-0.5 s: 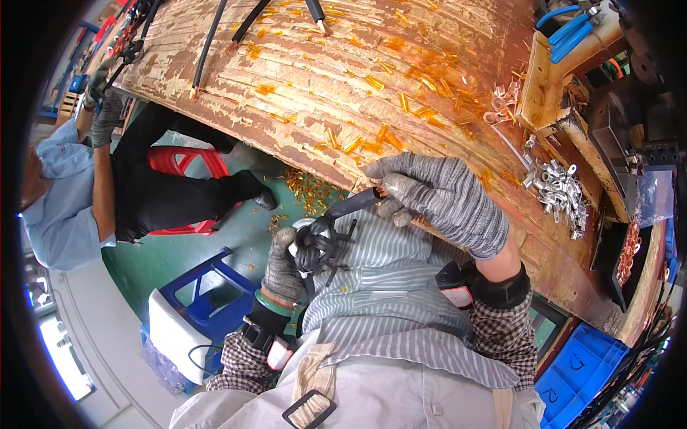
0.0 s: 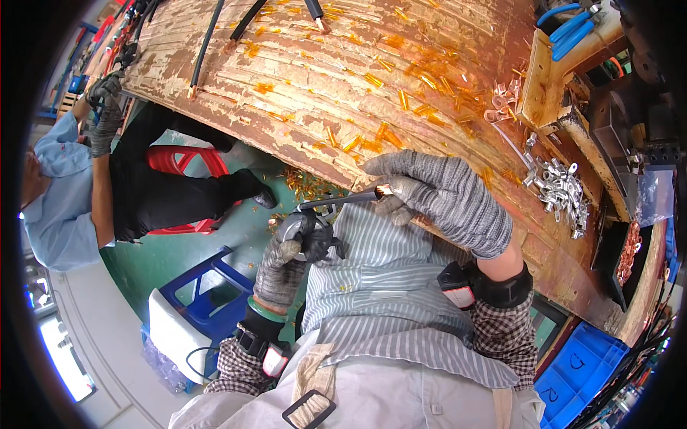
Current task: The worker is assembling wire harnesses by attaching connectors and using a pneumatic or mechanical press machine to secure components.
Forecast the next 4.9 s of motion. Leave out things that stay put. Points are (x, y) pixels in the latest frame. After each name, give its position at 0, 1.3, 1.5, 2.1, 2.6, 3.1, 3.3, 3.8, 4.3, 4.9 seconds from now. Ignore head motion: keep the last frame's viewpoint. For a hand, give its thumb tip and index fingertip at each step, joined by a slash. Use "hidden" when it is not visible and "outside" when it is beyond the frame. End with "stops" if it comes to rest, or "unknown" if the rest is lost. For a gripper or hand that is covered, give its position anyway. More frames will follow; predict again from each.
black connector assembly with thick cables: (315, 234) (325, 232) (338, 232) (322, 241) (269, 217) (220, 189) (219, 180) (210, 184) (214, 182) (164, 174)
left hand: (295, 245)/(312, 222) (305, 215)/(318, 211) (304, 215)/(317, 210) (298, 206)/(305, 219) (248, 192)/(272, 177) (200, 178)/(229, 161) (202, 171)/(225, 157) (198, 175)/(214, 162) (205, 174)/(219, 163) (149, 173)/(157, 158)
right hand: (395, 183)/(376, 172) (380, 184)/(371, 184) (385, 210)/(375, 199) (369, 220)/(375, 193) (326, 87)/(325, 102) (202, 72)/(222, 88) (189, 78)/(206, 91) (175, 92)/(194, 103) (173, 95)/(191, 107) (135, 120)/(156, 128)

